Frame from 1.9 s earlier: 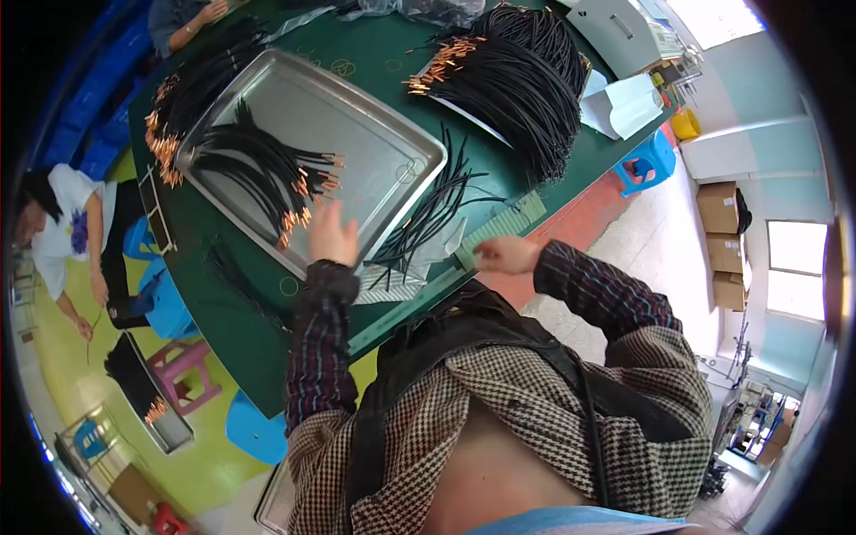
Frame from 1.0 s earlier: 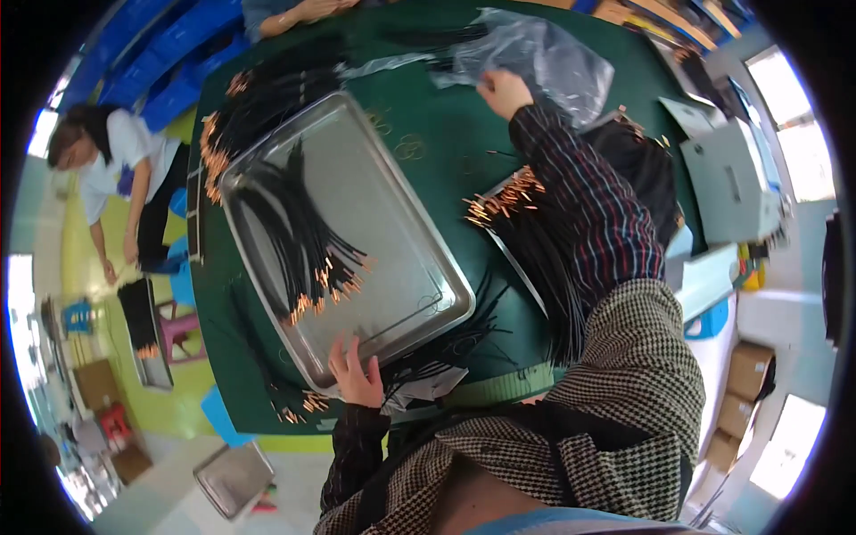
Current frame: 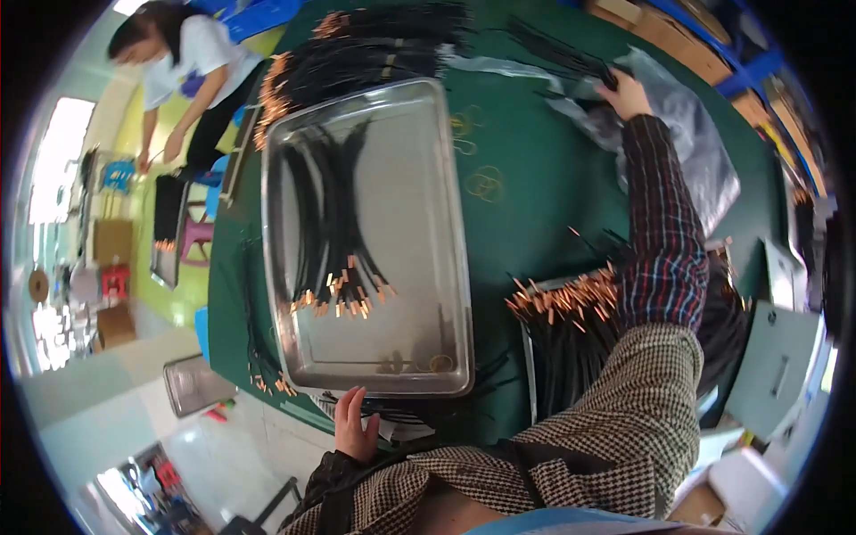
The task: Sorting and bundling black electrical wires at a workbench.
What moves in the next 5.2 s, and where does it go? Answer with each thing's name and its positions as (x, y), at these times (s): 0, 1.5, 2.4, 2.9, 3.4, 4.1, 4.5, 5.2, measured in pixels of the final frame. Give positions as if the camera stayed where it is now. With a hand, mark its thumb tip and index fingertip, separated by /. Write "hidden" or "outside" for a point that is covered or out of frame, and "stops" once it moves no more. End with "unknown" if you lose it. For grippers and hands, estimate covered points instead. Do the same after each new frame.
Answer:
large bundle of black sleeves: (572, 58) (317, 442) (173, 418) (150, 349) (163, 313) (235, 247) (259, 270) (194, 322)
bundle of thin copper-tipped wires: (257, 337) (257, 337) (257, 337) (257, 337) (257, 337) (257, 311) (248, 325) (254, 336)
left hand: (374, 418)/(364, 391) (347, 426)/(329, 392) (208, 421)/(213, 409) (180, 356)/(189, 347) (179, 273)/(186, 259) (239, 221)/(248, 215) (273, 252)/(290, 241) (226, 353)/(240, 362)
right hand: (598, 86)/(607, 76) (345, 373)/(397, 303) (152, 344)/(160, 315) (151, 287)/(159, 258) (189, 324)/(198, 317) (268, 335)/(273, 327) (258, 341)/(261, 330) (277, 363)/(274, 357)

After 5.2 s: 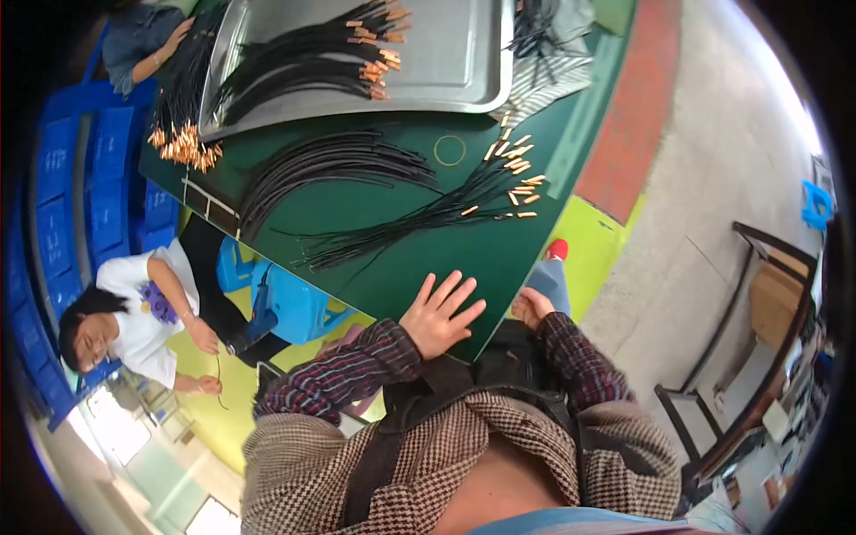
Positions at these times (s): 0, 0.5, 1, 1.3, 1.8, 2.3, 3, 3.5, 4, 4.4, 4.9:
small bunch of black sleeves: hidden hidden hidden hidden (321, 89) (300, 215) (380, 365) (381, 350) (378, 354) (351, 339) (346, 337)
left hand: (461, 335)/(480, 302) (474, 344)/(494, 312) (467, 323)/(488, 300) (393, 223)/(399, 209) (306, 109)/(302, 92) (307, 238)/(311, 217) (401, 361)/(413, 348) (396, 346)/(405, 335) (398, 345)/(408, 332) (377, 327)/(384, 327) (364, 316)/(368, 313)
right hand: (514, 299)/(505, 303) (456, 287)/(450, 290) (501, 271)/(498, 267) (509, 264)/(509, 260) (518, 303)/(519, 297) (532, 347)/(527, 334) (436, 342)/(407, 307) (409, 344)/(407, 325) (406, 340)/(401, 326) (401, 244)/(392, 228) (398, 176)/(393, 170)

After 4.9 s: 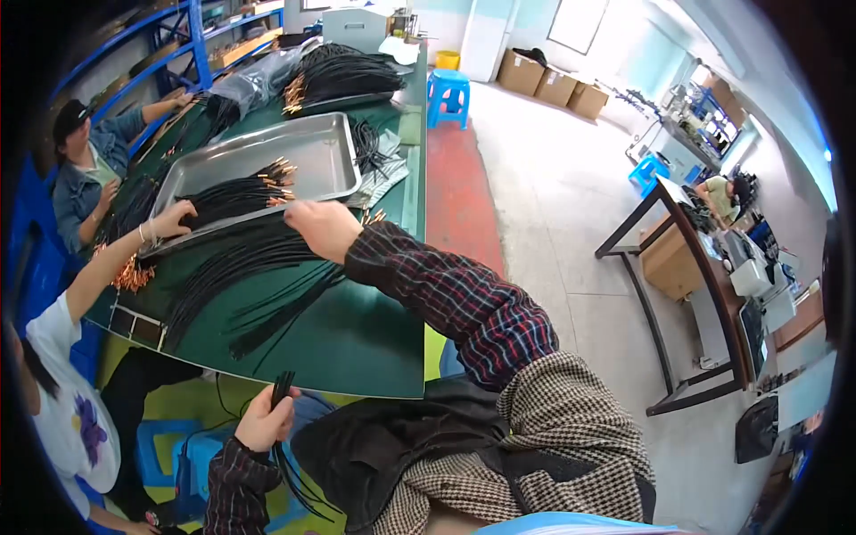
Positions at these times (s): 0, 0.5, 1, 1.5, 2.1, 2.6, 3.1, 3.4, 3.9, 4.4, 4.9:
small bunch of black sleeves: (277, 435) (247, 351) (315, 379) (319, 382) (338, 378) (339, 374) (317, 359) (294, 351) (271, 365) (259, 398) (256, 395)
handful of thin copper-tipped wires: hidden (323, 285) (329, 272) (340, 280) (352, 286) (351, 289) (352, 335) (374, 315) (335, 326) (339, 320) (347, 325)
left hand: (290, 399)/(294, 399) (264, 320)/(275, 319) (336, 336)/(340, 325) (315, 325)/(336, 319) (311, 317)/(339, 311) (318, 312)/(332, 311) (333, 338)/(329, 323) (304, 356)/(308, 336) (292, 367)/(297, 377) (278, 363)/(292, 364) (269, 361)/(286, 365)
right hand: (298, 226)/(295, 220) (288, 216)/(286, 232) (325, 199)/(315, 210) (341, 220)/(330, 232) (366, 215)/(352, 223) (349, 252)/(337, 261) (341, 343)/(347, 353) (387, 324)/(394, 313) (316, 339)/(306, 326) (328, 332)/(324, 331) (337, 334)/(344, 342)

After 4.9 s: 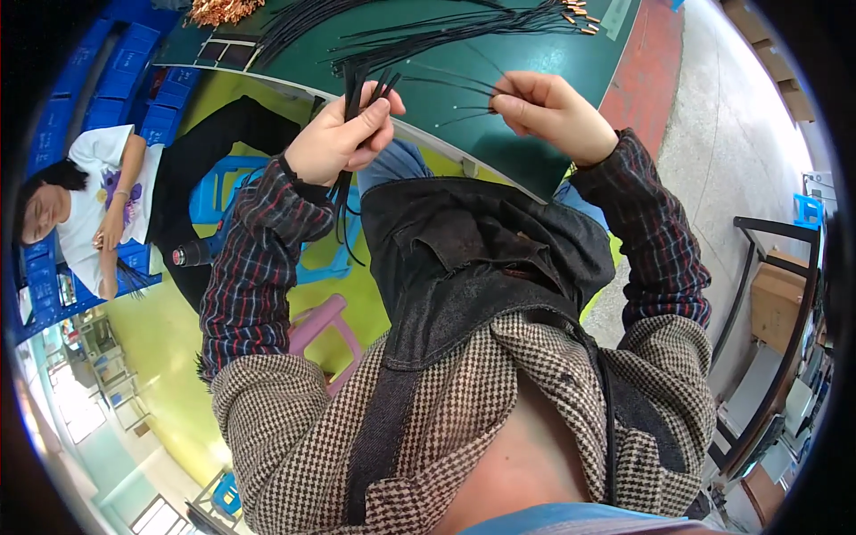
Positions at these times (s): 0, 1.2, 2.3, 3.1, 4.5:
small bunch of black sleeves: (350, 140) (366, 158) (362, 157) (351, 160) (355, 159)
handful of thin copper-tipped wires: (515, 99) (494, 107) (474, 92) (483, 110) (464, 79)
left hand: (388, 101)/(408, 114) (419, 137)/(437, 148) (408, 150)/(424, 156) (392, 122)/(412, 143) (385, 164)/(391, 158)
right hand: (497, 102)/(500, 116) (465, 107)/(469, 117) (458, 98)/(466, 83) (459, 54)/(455, 56) (468, 79)/(474, 77)

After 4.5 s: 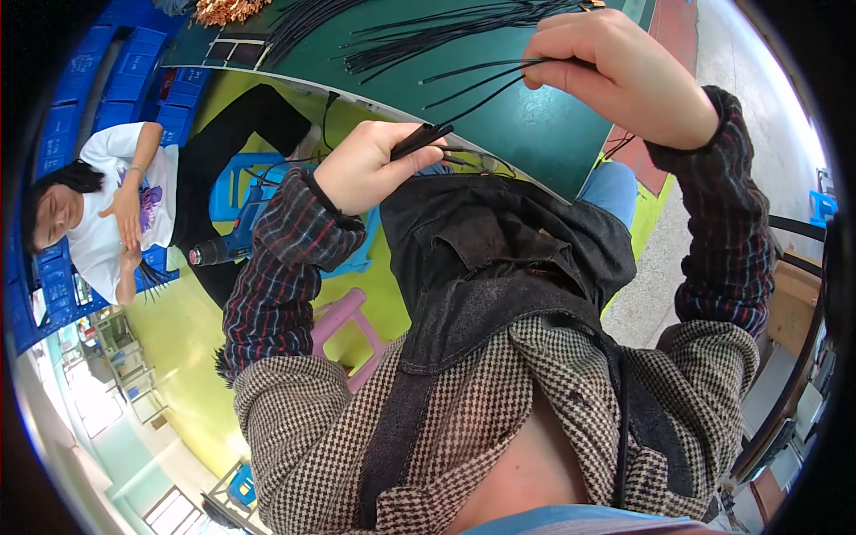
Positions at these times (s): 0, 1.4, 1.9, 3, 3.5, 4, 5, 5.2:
handful of thin copper-tipped wires: (528, 67) (513, 70) (524, 77) (529, 77) (525, 76) (523, 83) (525, 96) (528, 95)
left hand: (437, 156)/(440, 150) (451, 141)/(463, 152) (442, 134)/(454, 148) (450, 142)/(462, 155) (444, 144)/(457, 155) (441, 147)/(452, 157) (443, 161)/(455, 166) (445, 162)/(457, 168)
right hand: (542, 66)/(544, 64) (508, 24)/(492, 24) (544, 54)/(527, 45) (561, 69)/(548, 55) (538, 65)/(538, 56) unknown

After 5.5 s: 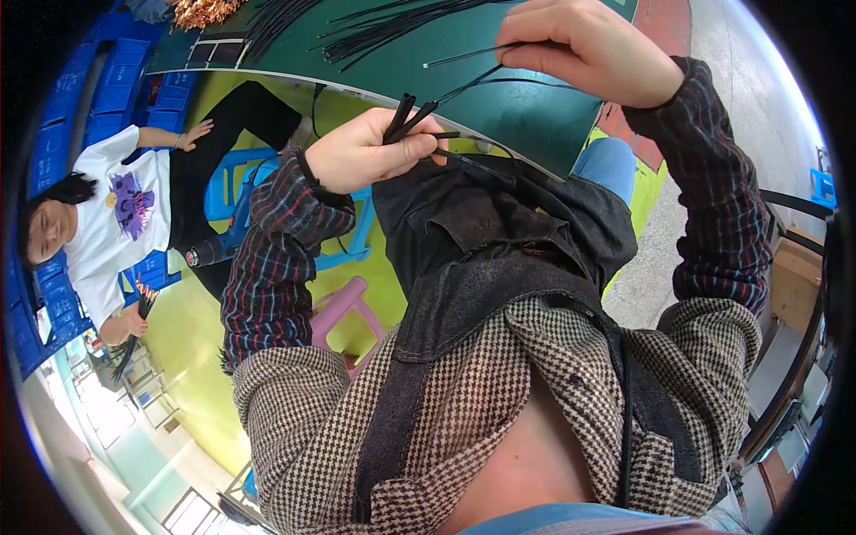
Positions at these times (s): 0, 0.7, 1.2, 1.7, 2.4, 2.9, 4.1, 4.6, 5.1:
small bunch of black sleeves: (392, 135) (400, 134) (363, 130) (328, 52) (355, 94) (362, 110) (375, 108) (357, 105) hidden
handful of thin copper-tipped wires: (508, 71) (499, 94) (479, 84) (493, 20) (470, 46) (468, 71) (478, 65) (483, 48) hidden
left hand: (432, 143)/(444, 150) (442, 140)/(451, 152) (402, 77)/(428, 103) outside/(385, 23) (390, 76)/(412, 91) (399, 96)/(414, 103) (404, 82)/(425, 116) (388, 77)/(410, 112) unknown
right hand: (523, 61)/(527, 50) (491, 84)/(490, 69) (425, 72)/(430, 69) outside outside (443, 39)/(455, 26) outside outside outside

